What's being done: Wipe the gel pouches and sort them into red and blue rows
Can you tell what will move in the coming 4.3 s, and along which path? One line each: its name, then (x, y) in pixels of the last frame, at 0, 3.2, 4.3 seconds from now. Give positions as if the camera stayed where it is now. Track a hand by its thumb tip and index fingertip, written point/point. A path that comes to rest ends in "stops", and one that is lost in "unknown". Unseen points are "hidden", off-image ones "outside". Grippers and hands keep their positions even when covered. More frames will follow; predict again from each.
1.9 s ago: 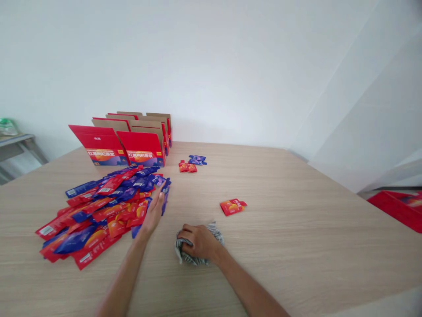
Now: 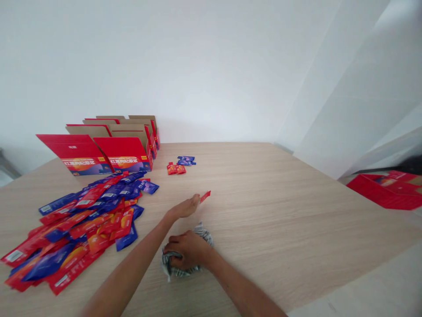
striped grey and white cloth: (186, 254) (194, 241) (205, 224)
right hand: (168, 261)/(164, 253) (184, 232)/(177, 231) (200, 212)/(194, 208)

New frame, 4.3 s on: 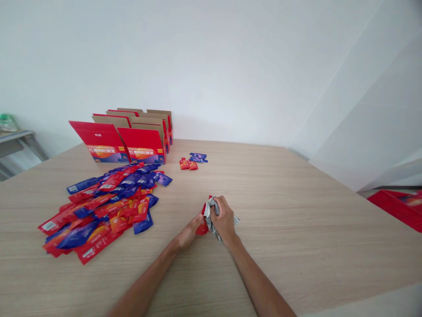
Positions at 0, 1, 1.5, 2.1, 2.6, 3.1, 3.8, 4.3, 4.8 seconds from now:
striped grey and white cloth: (218, 219) (203, 235) (200, 236) (197, 237) (196, 236) (198, 233) (213, 221) (202, 232) (208, 231)
red gel pouch: (204, 220) (191, 201) (134, 168) hidden hidden hidden hidden hidden hidden
red gel pouch: (184, 164) (184, 164) (184, 164) (184, 164) (185, 161) (185, 169) (198, 219) (191, 206) (193, 210)
left hand: (205, 215)/(210, 212) (186, 199)/(196, 199) (140, 171)/(135, 168) (166, 169)/(167, 164) (191, 168)/(187, 166) (186, 173)/(183, 169) (196, 218)/(202, 213) (188, 213)/(193, 216) (192, 215)/(197, 213)
right hand: (214, 207)/(208, 203) (192, 226)/(186, 223) (184, 233)/(180, 227) (181, 236)/(179, 229) (179, 238)/(177, 228) (184, 229)/(181, 223) (205, 212)/(200, 207) (193, 225)/(187, 223) (198, 222)/(192, 220)

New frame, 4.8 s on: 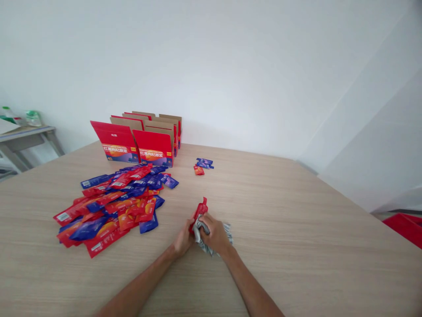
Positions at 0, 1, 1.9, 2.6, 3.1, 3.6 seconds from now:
striped grey and white cloth: (212, 237) (210, 236) (211, 231) (202, 240) (200, 240) (197, 239)
red gel pouch: (200, 214) (199, 213) (195, 219) (172, 190) hidden hidden
left hand: (197, 219)/(202, 218) (194, 213)/(197, 206) (195, 215)/(197, 206) (174, 195)/(175, 188) (138, 175)/(134, 175) unknown
right hand: (203, 227)/(197, 224) (200, 226)/(195, 223) (201, 223)/(197, 219) (188, 237)/(185, 232) (184, 239)/(183, 232) (181, 242)/(182, 232)

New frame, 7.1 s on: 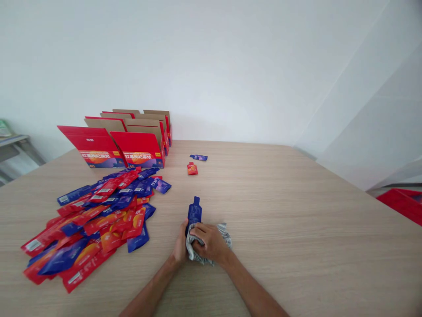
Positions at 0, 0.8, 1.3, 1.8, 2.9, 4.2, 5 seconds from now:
striped grey and white cloth: (206, 243) (213, 238) (210, 241) (209, 244) (209, 241) (207, 238) (204, 244)
red gel pouch: (192, 169) (192, 169) (192, 169) (192, 169) (192, 169) (196, 195) (197, 220)
right hand: (194, 238)/(190, 235) (204, 229)/(198, 226) (202, 233)/(195, 232) (201, 237)/(194, 236) (197, 228)/(192, 226) (196, 229)/(189, 225) (195, 236)/(188, 233)

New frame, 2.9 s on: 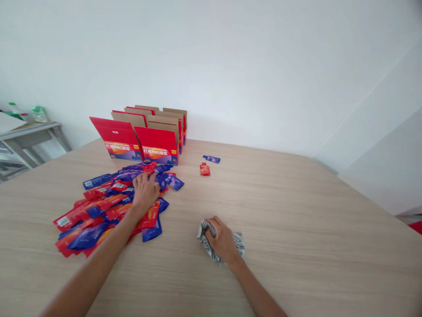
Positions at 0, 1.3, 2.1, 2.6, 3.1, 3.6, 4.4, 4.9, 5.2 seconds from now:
striped grey and white cloth: (219, 243) (217, 239) (215, 245) (210, 253) (215, 246) (216, 245) (217, 248) (214, 252) (223, 238)
red gel pouch: (204, 169) (206, 196) (207, 221) (206, 222) (205, 221) (198, 219) (209, 219) (205, 220) (205, 229)
left hand: (156, 184)/(156, 176) (207, 205)/(206, 201) (201, 226)/(209, 218) (199, 226)/(205, 216) (198, 224)/(203, 216) (194, 213)/(206, 216) (204, 222)/(207, 217) (201, 219)/(205, 215) (205, 222)/(209, 219)
right hand: (208, 228)/(203, 225) (206, 228)/(200, 224) (206, 235)/(199, 231) (200, 245)/(194, 241) (206, 238)/(199, 235) (209, 238)/(202, 235) (206, 236)/(199, 234) (203, 241)/(195, 237) (214, 226)/(207, 222)

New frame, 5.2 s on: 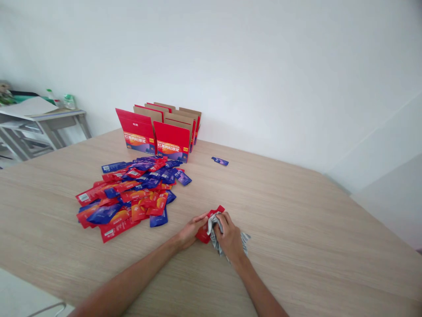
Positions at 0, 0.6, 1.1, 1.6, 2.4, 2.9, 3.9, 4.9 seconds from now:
striped grey and white cloth: (226, 236) (213, 249) (214, 249) (213, 248) (218, 245) (217, 242) (216, 242) (222, 236)
red gel pouch: (209, 225) (193, 202) (155, 161) (167, 164) (193, 175) stops
blue gel pouch: (220, 161) (220, 161) (220, 161) (220, 161) (220, 161) (221, 159) (220, 167) (218, 201)
left hand: (210, 217)/(214, 215) (197, 199)/(195, 189) (156, 165)/(149, 156) (167, 169)/(171, 166) (219, 174)/(221, 168) (222, 169)/(221, 162) (220, 175)/(219, 167) (207, 195)/(207, 199)
right hand: (218, 223)/(212, 218) (202, 238)/(196, 232) (201, 238)/(196, 231) (202, 238)/(196, 230) (208, 237)/(202, 227) (208, 243)/(201, 232) (205, 234)/(200, 225) (216, 220)/(217, 206)

